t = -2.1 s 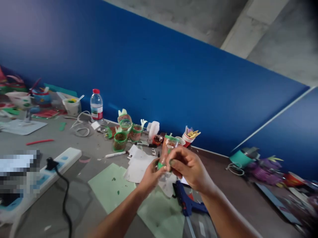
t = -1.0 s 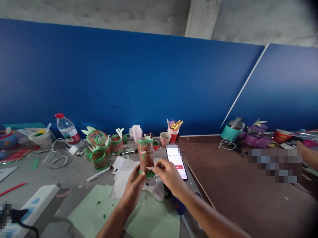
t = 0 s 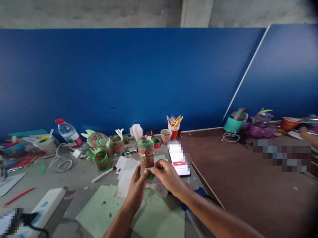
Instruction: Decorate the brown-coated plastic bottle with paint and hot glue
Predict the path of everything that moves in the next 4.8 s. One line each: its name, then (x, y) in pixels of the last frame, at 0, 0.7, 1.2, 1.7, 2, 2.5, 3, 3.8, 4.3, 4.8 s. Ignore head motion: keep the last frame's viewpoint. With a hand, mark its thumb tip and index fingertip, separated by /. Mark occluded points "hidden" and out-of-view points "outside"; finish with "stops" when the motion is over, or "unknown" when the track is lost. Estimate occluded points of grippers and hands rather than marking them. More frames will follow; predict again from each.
brown-coated plastic bottle with green rims: (146, 158) (145, 157) (140, 156) (137, 154) (136, 153) (136, 153) (137, 154) (140, 156) stops
blue hot glue gun: (184, 205) (184, 205) (184, 205) (184, 205) (184, 205) (177, 191) (182, 193) (192, 162) (168, 172) (166, 176)
small pale paper strip: (149, 169) (148, 168) (149, 169) hidden hidden hidden (153, 209) stops
left hand: (147, 169)/(148, 162) (146, 169)/(149, 161) (138, 167)/(145, 159) unknown
right hand: (152, 167)/(155, 170) (154, 166)/(157, 170) (154, 169)/(157, 172) (156, 192)/(155, 196) (157, 195)/(156, 201) (175, 197)/(172, 193) (206, 207)/(186, 187) (183, 171)/(177, 164) (160, 178)/(161, 178) (159, 184)/(165, 184)

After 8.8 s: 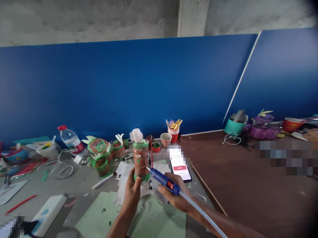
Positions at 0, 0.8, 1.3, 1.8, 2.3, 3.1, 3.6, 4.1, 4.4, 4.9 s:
brown-coated plastic bottle with green rims: (141, 161) (140, 160) (143, 161) (139, 161) (135, 160) (137, 159) (136, 159) (137, 159) (136, 160) (141, 160)
blue hot glue gun: (164, 181) (165, 180) (163, 184) (164, 178) (174, 189) (180, 193) (184, 198) stops
right hand: (160, 187)/(169, 189) (160, 186)/(170, 188) (159, 190)/(168, 191) (159, 186)/(168, 184) (181, 190)/(175, 186) (194, 198)/(182, 187) (159, 216)/(159, 215) (160, 223)/(156, 218) (161, 229)/(154, 219) (159, 170)/(155, 173)

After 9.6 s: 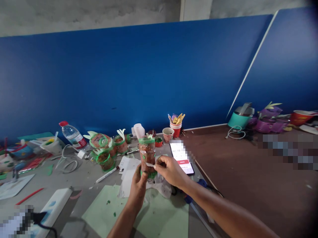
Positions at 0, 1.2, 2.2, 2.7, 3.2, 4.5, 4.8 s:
brown-coated plastic bottle with green rims: (148, 157) (150, 161) (145, 159) (146, 160) (140, 159) (137, 158) (137, 158)
blue hot glue gun: (190, 197) (190, 197) (190, 197) (190, 197) (190, 197) (188, 176) (182, 171)
small pale paper strip: (150, 165) (152, 169) (146, 166) (148, 168) (141, 166) (137, 164) (136, 165)
left hand: (146, 170)/(147, 162) (149, 169)/(150, 163) (141, 168)/(147, 158) (144, 167)/(147, 158) (139, 165)/(143, 161) (134, 163)/(139, 160) (133, 164)/(138, 162)
right hand: (156, 165)/(157, 170) (158, 167)/(160, 171) (154, 161)/(159, 165) (154, 165)/(155, 166) (158, 154)/(164, 161) (196, 185)/(186, 172) (176, 176)/(170, 174)

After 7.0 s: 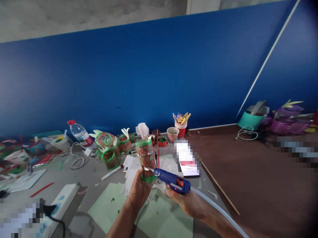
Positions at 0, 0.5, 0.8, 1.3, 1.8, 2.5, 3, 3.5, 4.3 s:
brown-coated plastic bottle with green rims: (146, 160) (146, 160) (146, 160) (145, 160) (144, 159) (138, 157) (139, 158) (142, 157) (149, 160)
blue hot glue gun: (172, 180) (173, 181) (173, 181) (173, 180) (171, 182) (169, 184) (168, 194) stops
small pale paper strip: (147, 169) (147, 169) (146, 168) (145, 168) (144, 167) (139, 164) (141, 164) (145, 165) (151, 170)
left hand: (143, 166)/(149, 162) (144, 165)/(149, 163) (144, 165)/(149, 163) (143, 164)/(149, 160) (141, 164)/(146, 162) (136, 163)/(142, 159) (136, 163)/(142, 159) (140, 165)/(146, 160) (147, 169)/(148, 161)

